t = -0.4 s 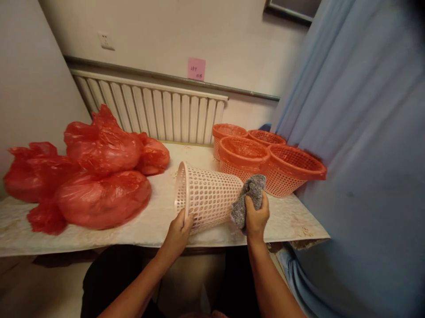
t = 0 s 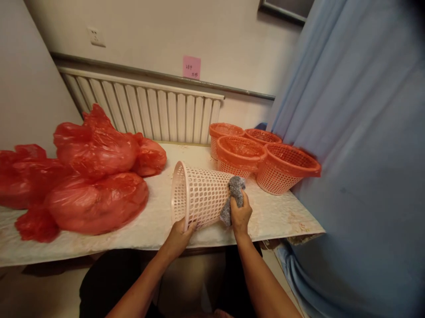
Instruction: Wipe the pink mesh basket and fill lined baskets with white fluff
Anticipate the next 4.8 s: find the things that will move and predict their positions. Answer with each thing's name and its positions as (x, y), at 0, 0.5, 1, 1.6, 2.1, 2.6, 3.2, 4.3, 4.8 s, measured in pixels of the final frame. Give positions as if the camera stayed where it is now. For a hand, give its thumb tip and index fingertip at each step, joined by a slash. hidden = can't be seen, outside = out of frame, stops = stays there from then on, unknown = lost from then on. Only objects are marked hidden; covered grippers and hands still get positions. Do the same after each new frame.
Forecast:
pink mesh basket: (201, 196) (210, 200) (206, 202) (202, 202) (200, 207) (197, 203) (200, 206) (199, 201) (203, 206)
gray cleaning cloth: (233, 196) (201, 199) (240, 186) (213, 200) (203, 188) (225, 181) (202, 179) (228, 185) (197, 186)
left hand: (198, 220)/(202, 218) (189, 228)/(193, 222) (197, 231)/(200, 227) (198, 223)/(199, 221) (193, 235)/(192, 225) (187, 230)/(187, 225) (187, 223)/(188, 221) (188, 210)/(186, 211) (188, 206)/(190, 201)
right hand: (234, 197)/(239, 188) (190, 211)/(183, 194) (244, 192)/(242, 180) (204, 217)/(197, 198) (195, 203)/(187, 186) (228, 189)/(222, 178) (196, 188)/(186, 173) (229, 192)/(226, 179) (186, 203)/(175, 186)

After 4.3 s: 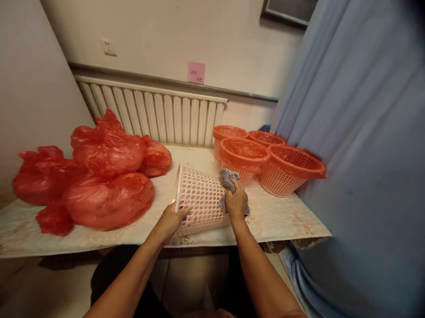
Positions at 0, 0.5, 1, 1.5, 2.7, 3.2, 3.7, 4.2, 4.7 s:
pink mesh basket: (203, 200) (206, 204) (208, 201) (203, 199) (208, 199) (208, 206) (204, 203) (203, 201) (207, 197)
gray cleaning cloth: (230, 185) (200, 185) (200, 178) (232, 187) (197, 186) (195, 179) (226, 183) (230, 182) (200, 188)
left hand: (192, 208)/(190, 209) (192, 204)/(194, 199) (192, 212)/(192, 206) (193, 212)/(193, 210) (193, 212)/(193, 203) (194, 216)/(192, 214) (193, 217)/(192, 218) (193, 216)/(191, 218) (192, 213)/(193, 208)
right hand: (232, 192)/(229, 180) (190, 202)/(180, 185) (194, 191)/(185, 176) (228, 198)/(220, 188) (195, 213)/(184, 199) (193, 195)/(188, 180) (224, 194)/(216, 184) (225, 186)/(223, 174) (190, 207)/(184, 188)

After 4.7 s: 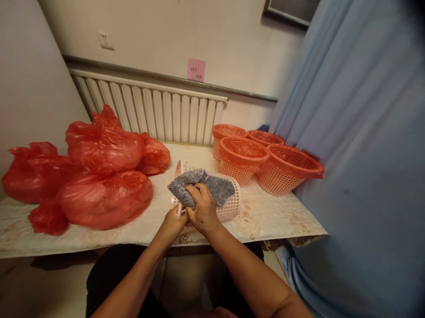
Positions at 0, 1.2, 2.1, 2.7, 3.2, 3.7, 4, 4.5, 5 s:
pink mesh basket: (207, 196) (199, 204) (207, 203) (205, 196) (203, 195) (205, 196) (203, 196) (203, 210) (201, 212)
gray cleaning cloth: (201, 187) (223, 183) (199, 191) (237, 181) (218, 192) (212, 194) (237, 195) (227, 211) (224, 216)
left hand: (192, 212)/(193, 207) (193, 222)/(193, 220) (192, 219)/(192, 212) (191, 216)/(190, 212) (191, 214)/(190, 209) (191, 214)/(189, 210) (195, 223)/(196, 217) (206, 243)/(213, 238) unknown
right hand: (191, 206)/(185, 187) (218, 182)/(216, 170) (191, 211)/(185, 191) (239, 187)/(237, 176) (208, 195)/(208, 181) (207, 203)/(201, 188) (235, 202)/(237, 190) (227, 208)/(232, 197) (217, 226)/(215, 207)

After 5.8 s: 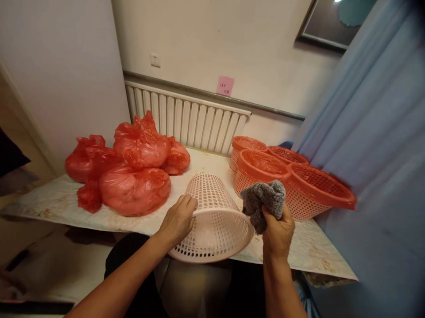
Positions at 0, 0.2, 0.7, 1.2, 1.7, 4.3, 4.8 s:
pink mesh basket: (211, 219) (210, 220) (213, 216) (207, 218) (207, 216) (215, 186) (221, 191)
gray cleaning cloth: (263, 201) (225, 198) (239, 213) (251, 225) (223, 199) (257, 236) (257, 236)
empty red plastic bag: (90, 197) (90, 197) (90, 197) (90, 197) (90, 197) (63, 175) (113, 143)
left hand: (188, 213)/(196, 211) (203, 210)/(208, 204) (200, 216)/(205, 218) (180, 218)/(182, 208) (185, 214)/(195, 200) (48, 195)/(39, 185) (84, 170)/(78, 158)
right hand: (262, 206)/(266, 196) (230, 218)/(219, 202) (247, 223)/(241, 212) (247, 227)/(249, 218) (230, 207)/(221, 196) (231, 206)/(233, 199) (237, 203)/(237, 205)

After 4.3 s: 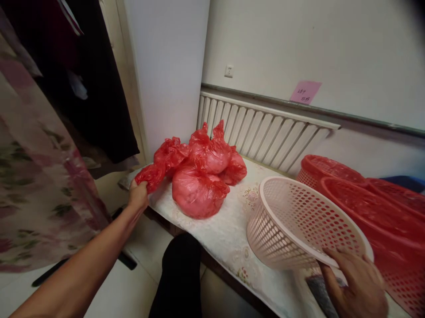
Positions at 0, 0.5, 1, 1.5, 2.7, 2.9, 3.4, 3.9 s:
pink mesh basket: (302, 226) (319, 241) (336, 260) stops
empty red plastic bag: (158, 168) (218, 157) (286, 189) (378, 231) outside outside (420, 240) (395, 240)
left hand: (148, 181)/(145, 171) (184, 176)/(181, 164) unknown
right hand: (323, 262)/(325, 251) (341, 268)/(338, 268) (395, 264)/(413, 230) outside outside outside outside (321, 242)/(317, 242)

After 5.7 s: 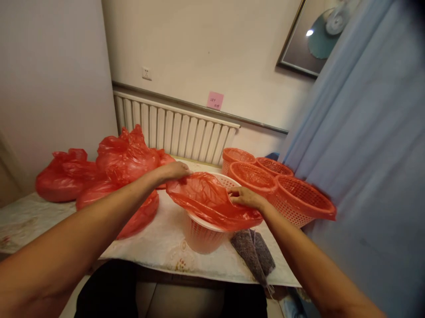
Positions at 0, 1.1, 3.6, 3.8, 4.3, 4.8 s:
pink mesh basket: (210, 221) (206, 229) (208, 227) (208, 232) stops
empty red plastic bag: (211, 201) (212, 215) (210, 202) (212, 203) stops
right hand: (230, 201)/(225, 201) (244, 201)/(242, 203) (243, 202)/(242, 206) (257, 206)/(256, 207) (239, 216)/(242, 205) (246, 215)/(243, 219)

